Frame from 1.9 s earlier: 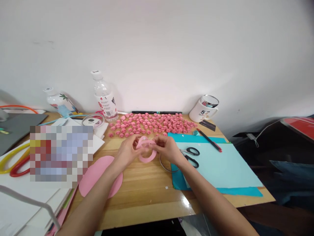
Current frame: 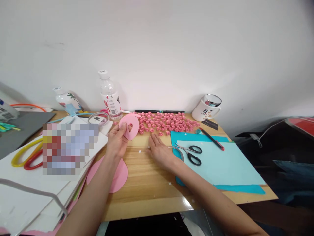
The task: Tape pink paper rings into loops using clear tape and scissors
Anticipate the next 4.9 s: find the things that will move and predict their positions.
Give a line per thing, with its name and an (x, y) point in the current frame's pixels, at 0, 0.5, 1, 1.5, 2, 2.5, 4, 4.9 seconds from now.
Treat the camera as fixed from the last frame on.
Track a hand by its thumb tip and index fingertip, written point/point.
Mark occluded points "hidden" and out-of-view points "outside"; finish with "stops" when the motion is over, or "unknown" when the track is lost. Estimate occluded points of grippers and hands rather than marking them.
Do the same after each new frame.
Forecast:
pink paper spiral ring: (130, 127) (134, 130) (140, 133) (142, 135) (144, 141) (149, 150) (147, 153) (149, 158)
thin metal ring: (175, 155) (175, 155) (175, 155) (175, 155) (175, 155) (175, 155) (154, 142) (155, 143)
left hand: (127, 122)/(126, 121) (131, 125)/(132, 126) (137, 129)/(137, 128) (141, 133)/(140, 132) (141, 133)/(144, 131) (147, 136)/(148, 135) (148, 136)/(147, 140) (151, 140)/(151, 144)
right hand: (147, 150)/(148, 138) (134, 185)/(130, 165) (197, 231)/(190, 231) (200, 221)/(191, 216) unknown

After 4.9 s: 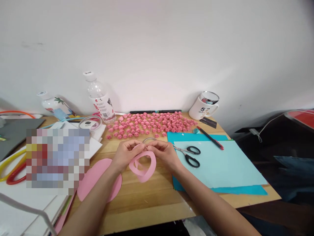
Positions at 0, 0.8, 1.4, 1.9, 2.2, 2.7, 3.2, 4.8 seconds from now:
pink paper spiral ring: (143, 165) (146, 163) (139, 153) (145, 161) (144, 167) (142, 168) (141, 170) (143, 178)
black-handled scissors: (189, 154) (189, 154) (189, 155) (169, 160) (162, 164) (162, 166) (164, 170) (158, 160)
left hand: (145, 145)/(145, 149) (144, 144)/(144, 143) (142, 143)/(141, 148) (151, 156)/(154, 157) (152, 160)/(154, 160) (153, 162)/(155, 164) (152, 167)/(155, 169) (152, 151)/(151, 163)
right hand: (149, 147)/(147, 149) (182, 142)/(177, 138) (197, 160)/(190, 151) (173, 170)/(165, 151) (168, 173)/(158, 156) (170, 173)/(157, 157) (173, 173)/(157, 163) (166, 162)/(155, 152)

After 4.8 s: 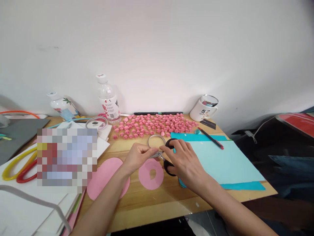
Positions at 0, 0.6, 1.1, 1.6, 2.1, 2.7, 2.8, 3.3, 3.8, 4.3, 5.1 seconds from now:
black-handled scissors: (166, 157) (168, 157) (170, 154) (168, 156) (173, 154) (167, 159) (166, 160) (169, 160) (172, 158) (213, 169) (192, 187)
left hand: (160, 149)/(159, 160) (160, 153)/(162, 161) (157, 146)/(161, 152) (162, 150)/(159, 158) (154, 146)/(155, 154) (160, 151)/(158, 158) (160, 152)/(158, 159) (161, 155)/(156, 162) (160, 153)/(157, 160) (156, 146)/(156, 152) (158, 153)/(153, 154)
right hand: (173, 160)/(162, 150) (176, 160)/(164, 150) (176, 159)/(166, 146) (171, 158)/(163, 149) (178, 161)/(168, 146) (169, 162)/(163, 153) (169, 162)/(162, 153) (172, 162)/(163, 154) (175, 162)/(163, 151) (233, 166)/(172, 161) (212, 178)/(161, 191)

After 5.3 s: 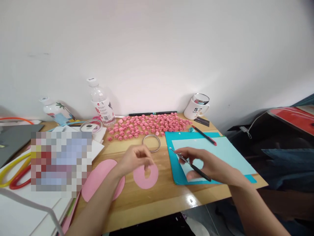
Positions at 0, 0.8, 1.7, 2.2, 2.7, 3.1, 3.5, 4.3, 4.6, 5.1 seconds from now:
pink paper spiral ring: (146, 176) (146, 176) (146, 176) (146, 176) (146, 176) (141, 183) (139, 173) (146, 151) (147, 146) (148, 146)
black-handled scissors: (189, 164) (187, 149) stops
thin metal ring: (151, 143) (145, 148) stops
left hand: (156, 165)/(150, 168) (154, 180)/(156, 174) (152, 195)/(159, 185) (157, 178)/(157, 181) (148, 147)/(149, 151) (147, 146)/(148, 146) (148, 146)/(148, 152) (144, 140)/(146, 149) (144, 141)/(145, 147) (147, 144)/(146, 147)
right hand: (188, 174)/(176, 156) (158, 147)/(152, 145) (156, 136)/(156, 136) (157, 135)/(157, 135) (161, 134)/(161, 136) (152, 174)/(150, 170) (151, 166)/(151, 167) (151, 150)/(150, 143) (150, 149)/(149, 143) (149, 147)/(149, 149)

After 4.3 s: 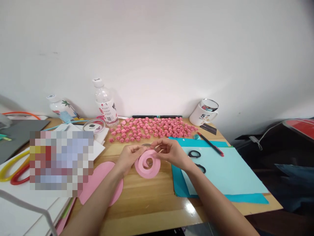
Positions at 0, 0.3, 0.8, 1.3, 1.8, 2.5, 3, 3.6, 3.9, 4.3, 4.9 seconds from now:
pink paper spiral ring: (148, 164) (149, 159) (149, 160) (149, 161) (148, 164) (150, 163) (150, 163) (149, 165) (150, 168) (154, 173) (156, 174)
left hand: (146, 146)/(148, 154) (147, 146)/(147, 152) (150, 149)/(148, 152) (150, 152)/(148, 153) (150, 151)/(146, 152) (150, 151)/(147, 152) (151, 152)/(149, 153) (151, 154)/(150, 154) (152, 154)/(150, 154) (155, 158)/(153, 159) (155, 157)/(153, 159)
right hand: (153, 157)/(153, 148) (152, 155)/(152, 149) (151, 153)/(151, 154) (151, 152)/(151, 155) (153, 153)/(149, 152) (152, 153)/(149, 152) (151, 154)/(152, 155) (152, 156)/(154, 156) (152, 156)/(154, 157) (158, 159)/(159, 161) (157, 158)/(158, 159)

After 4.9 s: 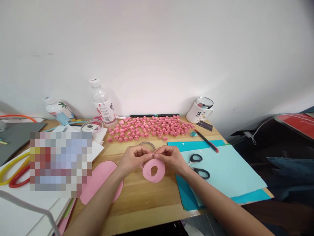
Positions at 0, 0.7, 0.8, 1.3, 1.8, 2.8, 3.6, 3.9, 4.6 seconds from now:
pink paper spiral ring: (154, 170) (149, 162) (149, 162) (149, 161) (150, 163) (147, 171) (147, 166) (147, 166) (149, 156)
left hand: (153, 155)/(152, 157) (148, 148)/(146, 150) (149, 149)/(147, 150) (149, 149)/(147, 150) (149, 149)/(148, 151) (152, 155)/(149, 163) (150, 149)/(147, 157) (149, 149)/(147, 156) (148, 147)/(150, 148)
right hand: (155, 156)/(156, 157) (151, 148)/(149, 144) (151, 147)/(149, 144) (152, 146)/(150, 143) (151, 149)/(152, 143) (147, 163)/(145, 150) (148, 159)/(150, 151) (148, 154)/(149, 151) (153, 147)/(152, 146)

